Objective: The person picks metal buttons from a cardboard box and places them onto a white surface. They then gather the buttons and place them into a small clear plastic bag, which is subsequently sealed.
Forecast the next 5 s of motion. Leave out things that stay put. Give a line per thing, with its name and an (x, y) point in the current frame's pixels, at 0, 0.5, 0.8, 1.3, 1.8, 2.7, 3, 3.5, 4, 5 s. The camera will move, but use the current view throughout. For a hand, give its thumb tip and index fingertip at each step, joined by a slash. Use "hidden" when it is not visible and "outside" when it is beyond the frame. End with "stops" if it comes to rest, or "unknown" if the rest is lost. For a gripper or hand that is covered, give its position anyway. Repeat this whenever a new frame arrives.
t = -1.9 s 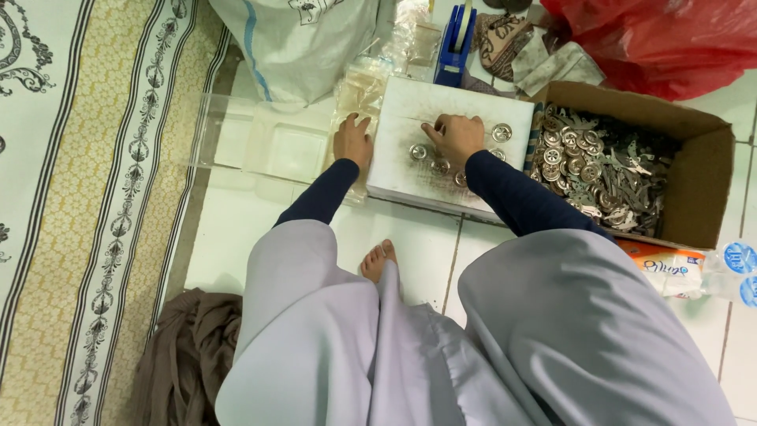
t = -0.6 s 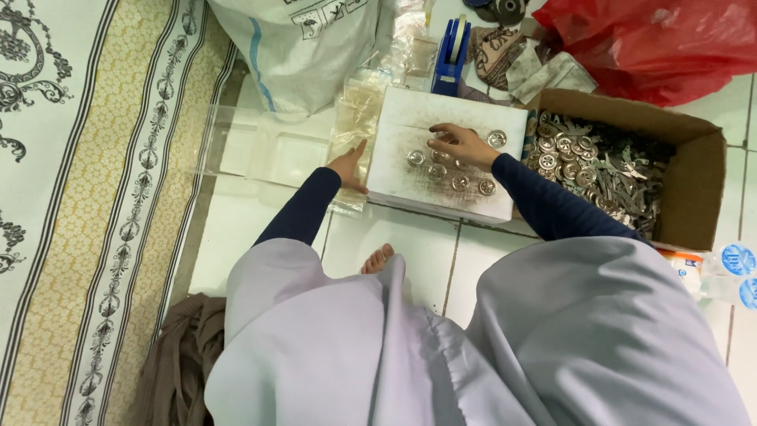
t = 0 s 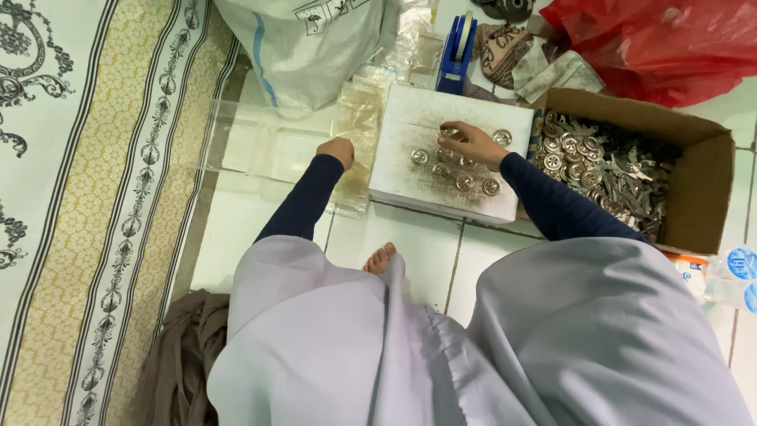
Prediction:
small clear plastic bag: (356, 133) (387, 127) (420, 119) (427, 86) (415, 80) (374, 78) (403, 90) (435, 113) (409, 81) (408, 127)
round metal button: (420, 156) (420, 156) (420, 156) (420, 156) (420, 156) (424, 155) (426, 154) (469, 113) (430, 121) (370, 133)
round metal button: (441, 170) (441, 170) (441, 170) (441, 170) (441, 170) (441, 170) (441, 170) (441, 170) (441, 170) (465, 163)
left hand: (349, 157)/(349, 160) (395, 117)/(396, 114) (422, 105)/(424, 101) (419, 76)/(418, 82) (392, 70)/(380, 81) (371, 44)/(368, 48) (408, 83)/(405, 85) (457, 115)/(453, 117) (385, 52)/(387, 58) (457, 136)/(450, 132)
right hand: (439, 142)/(442, 127) (423, 148)/(427, 118) (416, 128)/(411, 121) (462, 72)/(466, 76) (441, 79)/(433, 89) (427, 202)/(404, 195) (428, 154)/(434, 131) (476, 111)/(488, 90) (466, 122)/(468, 118) (455, 173)/(457, 166)

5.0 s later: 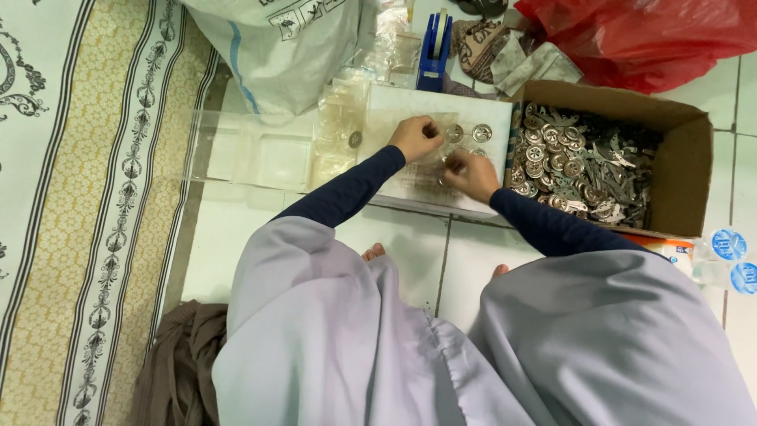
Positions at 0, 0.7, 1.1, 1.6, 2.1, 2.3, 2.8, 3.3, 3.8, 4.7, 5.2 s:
small clear plastic bag: (393, 131) (394, 128) (368, 72) (406, 104) (397, 117) (398, 115) (407, 79) (370, 79) (398, 126) (400, 97) (411, 111)
round metal button: (451, 166) (440, 124) hidden hidden hidden hidden hidden hidden hidden hidden hidden
round metal button: (425, 159) (425, 159) (426, 152) (442, 145) (459, 137) (451, 134) hidden hidden hidden hidden hidden
round metal button: (428, 133) (428, 133) (428, 133) (428, 133) (428, 133) (428, 133) (428, 133) (434, 159) (440, 183) hidden hidden
round metal button: hidden hidden hidden hidden hidden hidden hidden (423, 142) (423, 142) (423, 142) (417, 159)
left hand: (442, 138)/(436, 135) (439, 118)/(431, 116) (354, 55)/(352, 66) (426, 104)/(424, 101) (435, 121)/(431, 120) (437, 123)/(432, 122) (398, 77)/(397, 81) (356, 62)/(354, 75) (443, 132)/(439, 129) (394, 84)/(392, 88) (421, 105)/(419, 104)
right hand: (443, 175)/(445, 167) (465, 112)/(457, 126) (423, 172)/(425, 143) (423, 204)/(417, 185) (463, 128)/(461, 128) (455, 126)/(457, 114) (446, 114)/(445, 111) (410, 186)/(408, 152) (424, 183)/(422, 176) (456, 127)/(450, 119) (412, 196)/(408, 162)

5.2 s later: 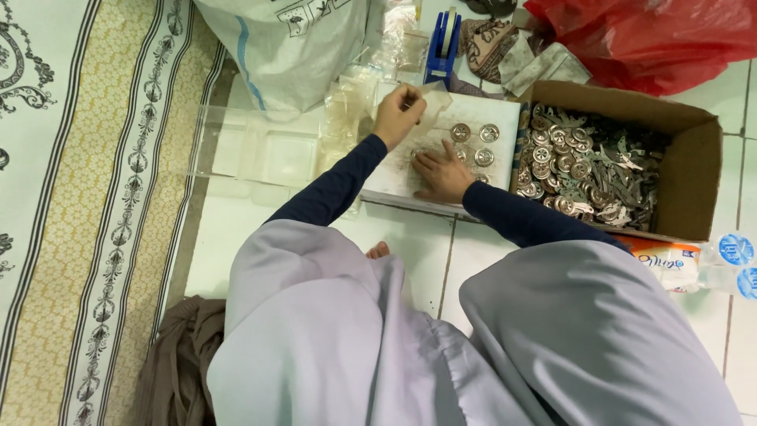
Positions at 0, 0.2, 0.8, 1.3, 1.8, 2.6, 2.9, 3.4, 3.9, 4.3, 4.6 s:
small clear plastic bag: (414, 109) (403, 123) (406, 131) (420, 123) (393, 97) (410, 130) (409, 133) (408, 132) (415, 100) (412, 91) (431, 96)
round metal button: (419, 157) (432, 154) (475, 143) hidden hidden hidden hidden hidden hidden hidden hidden
round metal button: (458, 154) (458, 154) (458, 154) (458, 154) (454, 158) (471, 151) (477, 148) (472, 133) hidden hidden hidden
left hand: (424, 103)/(422, 102) (450, 130)/(447, 127) (457, 135)/(455, 134) (440, 113)/(439, 110) (387, 74)/(384, 80) (460, 130)/(458, 130) (460, 131)/(458, 132) (459, 132)/(457, 132) (415, 73)/(414, 76) (410, 71)/(407, 75) (435, 84)/(431, 87)
right hand: (414, 194)/(410, 160) (430, 203)/(418, 186) (480, 140)/(483, 134) (480, 114)/(479, 112) (452, 172)/(449, 158) (454, 161)/(451, 157) (482, 138)/(478, 136) (480, 130)/(482, 120) (467, 159)/(466, 153) (447, 216)/(433, 188) (449, 204)/(444, 200)

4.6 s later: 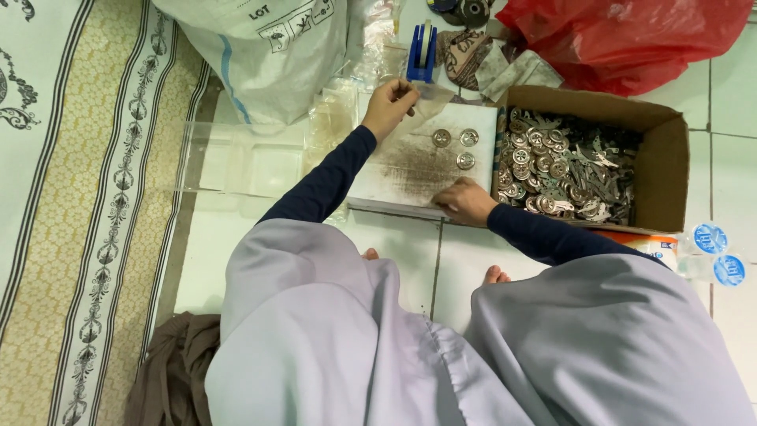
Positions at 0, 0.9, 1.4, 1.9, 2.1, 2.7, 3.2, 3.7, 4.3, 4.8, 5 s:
small clear plastic bag: (414, 104) (417, 116) (390, 88) (419, 113) (422, 121) (413, 120) (368, 96) (385, 124) (391, 138) (392, 111) (370, 85)
round metal button: (441, 138) (441, 138) (437, 145) (432, 177) (430, 191) hidden hidden hidden hidden hidden hidden
round metal button: hidden hidden hidden (431, 148) (431, 148) (431, 148) (426, 171) (422, 189) (456, 139) hidden hidden
left hand: (418, 92)/(414, 96) (426, 105)/(426, 104) (369, 68)/(365, 73) (420, 98)/(418, 100) (436, 114)/(435, 111) (434, 111)/(433, 109) (331, 69)/(327, 74) (426, 115)/(424, 113) (447, 138)/(445, 138) (400, 84)/(397, 86) (345, 57)/(342, 60)
right hand: (438, 207)/(432, 204) (469, 110)/(464, 99) (421, 185)/(426, 146) (429, 204)/(416, 205) (427, 191)/(424, 185) (451, 120)/(447, 106) (416, 179)/(419, 142) (426, 204)/(419, 193) (464, 144)/(465, 136) (456, 135)/(460, 127) (460, 174)/(467, 140)

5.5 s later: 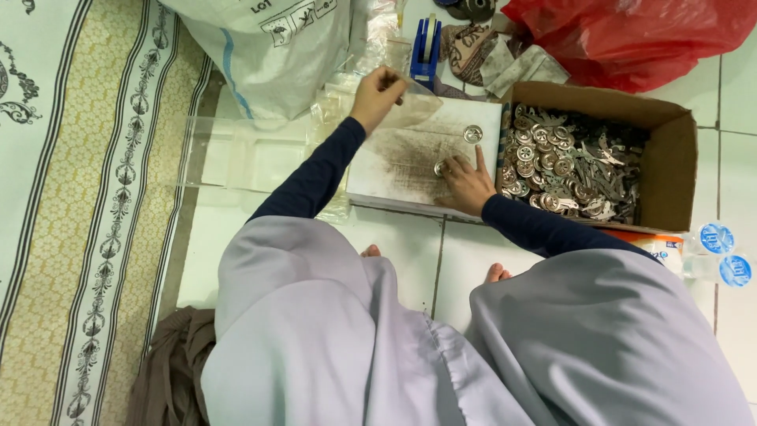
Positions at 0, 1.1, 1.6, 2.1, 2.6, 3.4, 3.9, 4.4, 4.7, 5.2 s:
small clear plastic bag: (400, 109) (405, 125) (379, 83) (409, 122) (403, 134) (379, 84) (414, 132) (414, 140) (413, 138) (421, 132)
round metal button: (441, 169) (459, 132) hidden hidden hidden hidden hidden hidden hidden hidden
round metal button: (467, 183) (467, 183) (462, 184) (459, 195) (466, 144) hidden hidden hidden hidden hidden
round metal button: (473, 134) (473, 134) (473, 134) (473, 134) (473, 134) (474, 136) (448, 194) (453, 197) (456, 202) (478, 147)
left hand: (407, 82)/(402, 84) (454, 132)/(452, 130) (352, 50)/(348, 53) (438, 114)/(437, 110) (459, 143)/(458, 143) (352, 52)/(347, 55) (455, 125)/(453, 123) (473, 162)/(469, 161) (467, 156)/(464, 155) (442, 129)/(441, 127)
right hand: (432, 202)/(441, 166) (454, 144)/(458, 136) (454, 207)/(456, 189) (458, 206)/(452, 201) (470, 149)/(464, 139) (454, 164)/(463, 137) (453, 213)/(443, 199) (455, 217)/(448, 201) (454, 211)/(451, 206) (480, 143)/(482, 135)

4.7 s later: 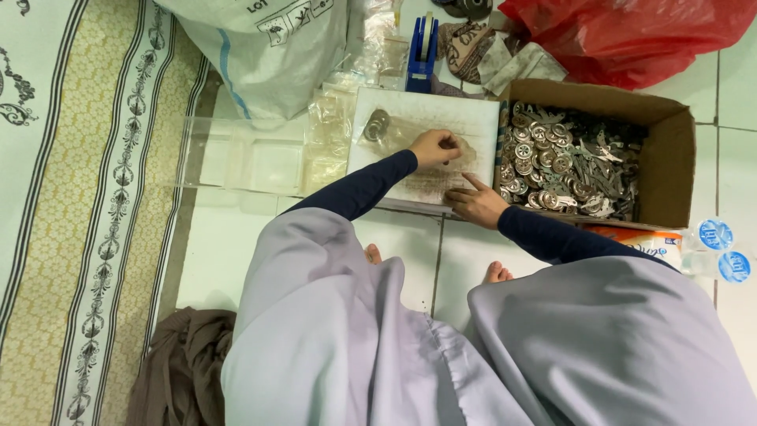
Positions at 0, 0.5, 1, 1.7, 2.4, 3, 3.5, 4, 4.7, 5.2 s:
small clear plastic bag: (408, 135) (415, 129) (410, 122) (434, 137) (422, 140) (453, 103) (464, 92) (455, 85) (427, 87) (418, 92)
round metal button: (451, 198) (471, 142) (450, 130) hidden hidden hidden hidden hidden hidden hidden
left hand: (461, 152)/(459, 151) (435, 125)/(435, 123) (438, 116)/(437, 114) (441, 103)/(440, 100) (434, 91)/(436, 91) (440, 107)/(450, 74) (442, 124)/(430, 124) (450, 126)/(432, 124) (433, 122)/(425, 119) (398, 86)/(400, 82)
right hand: (449, 206)/(446, 202) (473, 139)/(475, 130) (454, 130)/(449, 121) (461, 111)/(470, 101) (438, 149)/(431, 119) (460, 106)/(446, 99) (466, 104)/(462, 78) (464, 126)/(465, 104) (450, 117)/(450, 112) (453, 124)/(446, 121)

